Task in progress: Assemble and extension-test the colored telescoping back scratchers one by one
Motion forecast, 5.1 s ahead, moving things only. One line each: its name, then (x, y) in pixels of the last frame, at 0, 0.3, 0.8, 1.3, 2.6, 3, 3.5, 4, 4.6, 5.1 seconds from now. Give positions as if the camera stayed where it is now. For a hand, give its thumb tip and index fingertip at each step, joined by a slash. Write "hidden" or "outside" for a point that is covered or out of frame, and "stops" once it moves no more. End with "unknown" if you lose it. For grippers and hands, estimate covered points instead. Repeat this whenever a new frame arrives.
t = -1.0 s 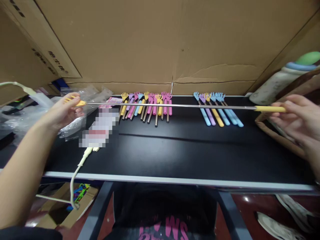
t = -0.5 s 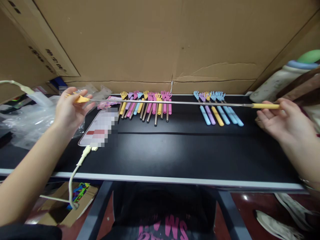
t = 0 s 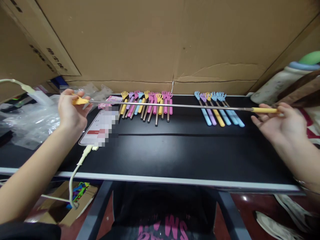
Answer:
yellow telescoping back scratcher: (175, 105) (174, 105) (177, 102) (178, 108) (177, 118) (177, 121) (180, 120) (180, 122) (181, 126) (178, 116)
left hand: (84, 99)/(73, 94) (83, 100)/(72, 91) (102, 100)/(96, 91) (120, 108)/(112, 103) (151, 119)/(148, 110) (156, 124)/(156, 116) (155, 121)/(153, 114) (160, 123)/(158, 119) (175, 124)/(168, 125) (152, 115)/(147, 117)
right hand: (273, 109)/(281, 105) (269, 109)/(280, 102) (258, 104)/(260, 96) (244, 109)/(238, 110) (213, 118)/(211, 131) (205, 119)/(206, 133) (201, 122)/(200, 128) (196, 125)/(197, 123) (179, 126)/(183, 127) (198, 118)/(202, 119)

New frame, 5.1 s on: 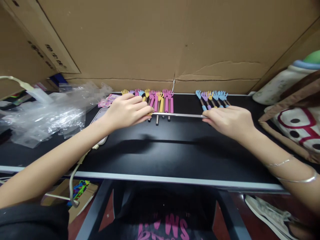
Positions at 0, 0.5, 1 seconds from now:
yellow telescoping back scratcher: (179, 115) (180, 113) (183, 110)
left hand: (153, 114)/(147, 116) (135, 110)/(129, 112) (112, 101)/(107, 107)
right hand: (200, 117)/(203, 119) (221, 116)/(229, 119) (250, 114)/(258, 116)

